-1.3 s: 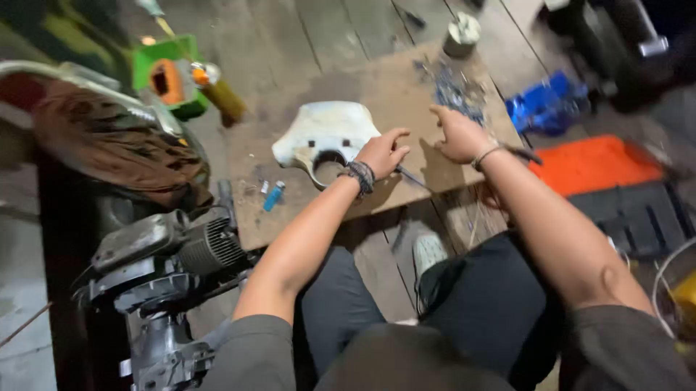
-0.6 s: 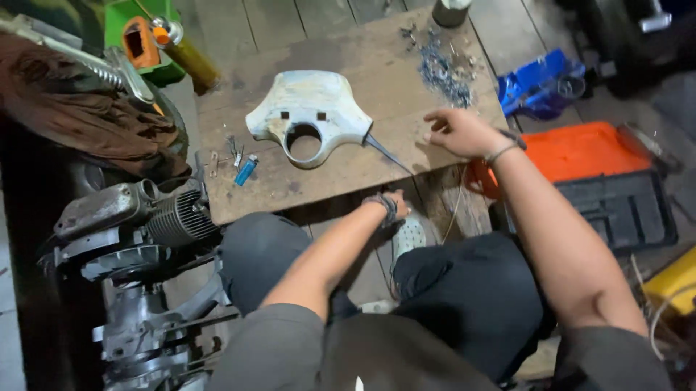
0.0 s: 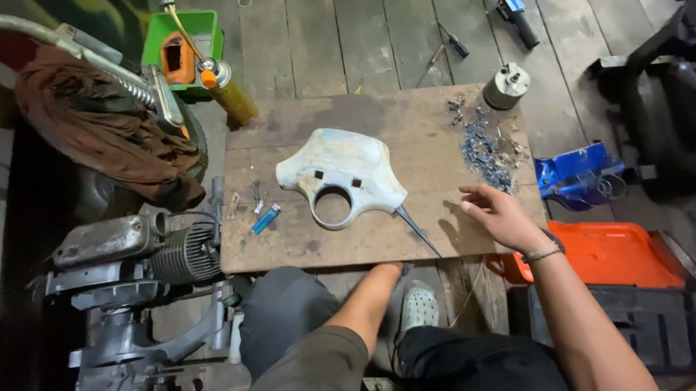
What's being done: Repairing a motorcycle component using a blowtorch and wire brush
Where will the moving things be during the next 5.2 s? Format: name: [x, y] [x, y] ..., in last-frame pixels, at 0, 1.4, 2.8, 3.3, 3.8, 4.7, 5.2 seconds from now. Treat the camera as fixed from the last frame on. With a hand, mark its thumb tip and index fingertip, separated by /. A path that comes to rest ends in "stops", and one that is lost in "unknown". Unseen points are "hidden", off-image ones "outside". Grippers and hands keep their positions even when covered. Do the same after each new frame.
wire brush with red handle: hidden [366, 292] [396, 156] [380, 157] [306, 187] [320, 196] [360, 175]
white scooter handlebar cover: [341, 172] [341, 172] [357, 181] [358, 178] [346, 181] [350, 182] [354, 181]
left hand: [431, 252]/[426, 252] [384, 227]/[391, 220] [342, 206]/[305, 163] [323, 204]/[296, 178] [318, 208]/[291, 186] [315, 207]/[286, 190] [320, 197]/[296, 179]
right hand: [463, 204]/[460, 188] [413, 209]/[412, 184] [422, 164]/[429, 160] [407, 162]/[418, 157] [357, 178]/[363, 169] [365, 184]/[368, 177] [391, 169]/[395, 162]

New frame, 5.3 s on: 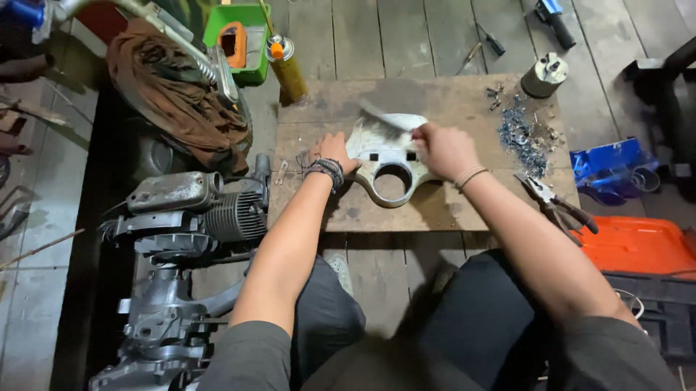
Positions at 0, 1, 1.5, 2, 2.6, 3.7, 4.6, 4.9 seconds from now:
wire brush with red handle: [398, 124] [436, 98] [402, 95] [418, 115] stops
yellow gas canister blowtorch: [287, 70] [284, 65] [249, 65] [248, 155] [304, 149] [330, 151] [337, 151] [328, 153]
blue lighter: [311, 186] [311, 186] [311, 186] [297, 191] [419, 141] [462, 121] stops
left hand: [362, 161]/[342, 145] [304, 61]/[255, 48] [246, 40]/[198, 34] [256, 135]/[239, 116] [326, 150]/[314, 131] [357, 133]/[346, 136] [355, 124]/[355, 128] [347, 129]/[346, 131]
right hand: [414, 144]/[416, 139] [455, 138]/[459, 134] [420, 122]/[421, 112] [306, 184]/[306, 182] [417, 126]/[430, 122] [447, 113]/[450, 121] [445, 119]/[449, 126] [440, 122]/[446, 129]

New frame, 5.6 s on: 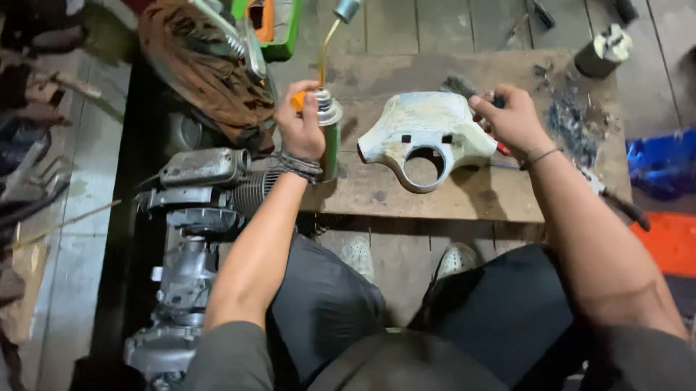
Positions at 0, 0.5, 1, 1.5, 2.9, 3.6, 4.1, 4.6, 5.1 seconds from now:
yellow gas canister blowtorch: [324, 133] [343, 107] [349, 113] [347, 106] [342, 134] [351, 144] [352, 147] [352, 148] [328, 143]
blue lighter: [497, 101] [507, 103] [495, 107] [497, 106] [469, 116] [476, 112] [480, 115] [480, 115] [507, 130]
left hand: [305, 94]/[318, 85] [337, 95]/[344, 78] [350, 99]/[349, 83] [368, 87]/[348, 83] [372, 124]/[359, 113] [382, 122]/[378, 124] [384, 127]/[380, 125] [384, 127]/[379, 127] [358, 120]/[350, 126]
right hand: [471, 101]/[478, 108] [480, 106]/[488, 112] [469, 109]/[476, 111] [473, 110]/[482, 118] [466, 99]/[461, 118] [476, 90]/[465, 119] [480, 104]/[467, 122] [482, 102]/[467, 118] [556, 158]/[579, 166]

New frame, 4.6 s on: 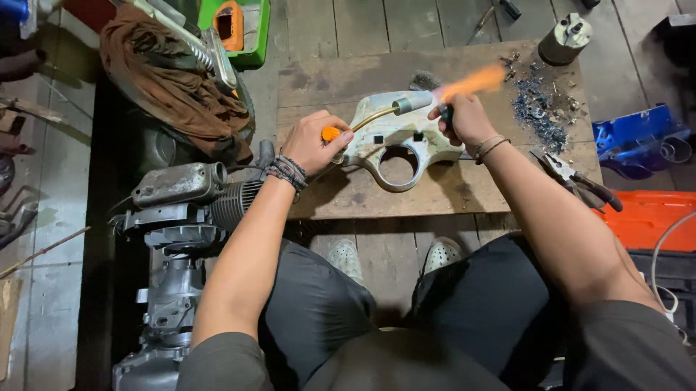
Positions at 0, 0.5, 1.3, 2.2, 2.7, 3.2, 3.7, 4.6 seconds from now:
yellow gas canister blowtorch: [322, 155] [298, 152] [276, 169] [302, 172] [340, 226] [426, 233] [481, 214] [524, 156]
blue lighter: [447, 113] [476, 125] [511, 139] [512, 156] [512, 156] [512, 156] [512, 156] hidden
left hand: [351, 133]/[347, 132] [326, 127]/[319, 133] [331, 138]/[317, 139] [344, 142]/[329, 149] [379, 156]/[357, 169] [437, 168]/[413, 174] [461, 166]/[440, 167] [392, 156]/[378, 152]
right hand: [448, 100]/[435, 116] [525, 149]/[548, 155] [515, 142]/[518, 127] [469, 115]/[478, 118] [349, 222]/[358, 182] [395, 220]/[421, 180] [436, 207]/[465, 164] [511, 180]/[513, 131]

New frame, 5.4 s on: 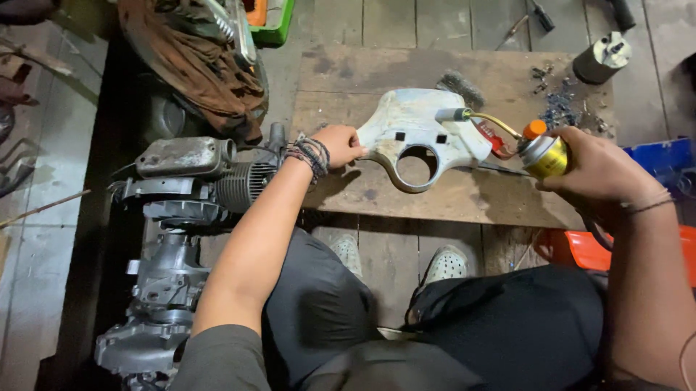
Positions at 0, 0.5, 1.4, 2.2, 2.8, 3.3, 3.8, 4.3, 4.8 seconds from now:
left hand: [367, 151]/[354, 151] [366, 152]/[354, 152] [368, 154]/[356, 155] [374, 157]/[362, 157] [375, 157]/[363, 155] [375, 157]/[362, 156] [373, 159]/[361, 157] [373, 160]/[361, 158] [375, 168]/[374, 138]

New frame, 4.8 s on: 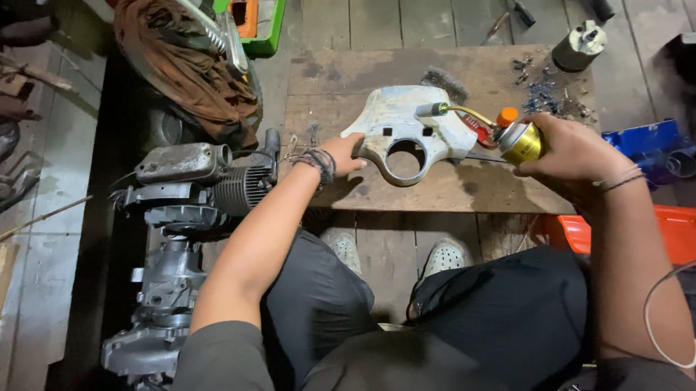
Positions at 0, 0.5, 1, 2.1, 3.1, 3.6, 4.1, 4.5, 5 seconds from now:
left hand: [365, 163]/[364, 135] [366, 169]/[356, 151] [338, 148]/[328, 147] [347, 138]/[344, 156] [351, 139]/[348, 140] [352, 139]/[348, 137] [351, 133]/[346, 132] stops

